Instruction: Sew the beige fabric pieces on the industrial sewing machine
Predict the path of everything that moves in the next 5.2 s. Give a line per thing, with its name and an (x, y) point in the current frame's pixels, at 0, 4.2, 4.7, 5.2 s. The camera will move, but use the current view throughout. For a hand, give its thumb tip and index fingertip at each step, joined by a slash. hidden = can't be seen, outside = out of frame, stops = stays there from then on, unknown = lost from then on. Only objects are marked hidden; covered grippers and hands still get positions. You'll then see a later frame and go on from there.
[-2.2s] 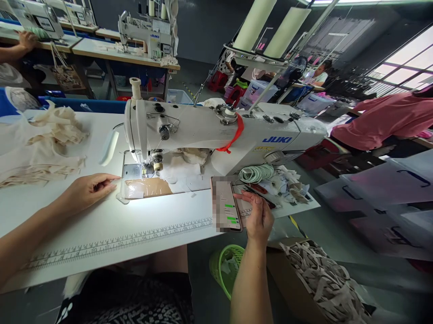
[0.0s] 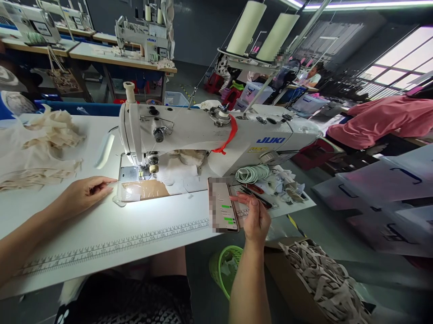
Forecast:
left hand: (109, 188)/(121, 176) (109, 189)/(115, 183) stops

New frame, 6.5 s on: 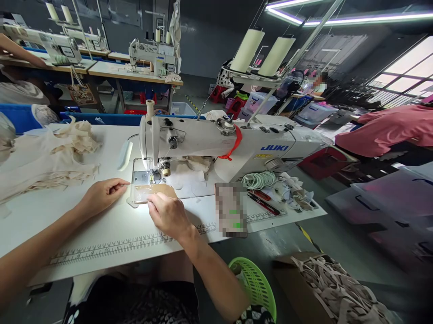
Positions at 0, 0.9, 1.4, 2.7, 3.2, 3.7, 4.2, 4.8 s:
small sheer beige fabric piece: (143, 191) (143, 191) (143, 188) (152, 187) (151, 189) (151, 189) (153, 187) (152, 184)
left hand: (127, 188)/(128, 188) (127, 179)/(132, 181) (93, 168)/(98, 169) (150, 187)/(148, 188) (147, 188)/(146, 189) (147, 187)/(146, 189) (149, 188)/(147, 192) (149, 196)/(148, 195)
right hand: (151, 203)/(148, 206) (157, 204)/(143, 197) (156, 202)/(144, 196) (157, 204)/(147, 196) (158, 205)/(146, 195) (158, 197)/(152, 190) (158, 200)/(152, 193) (161, 190)/(155, 185)

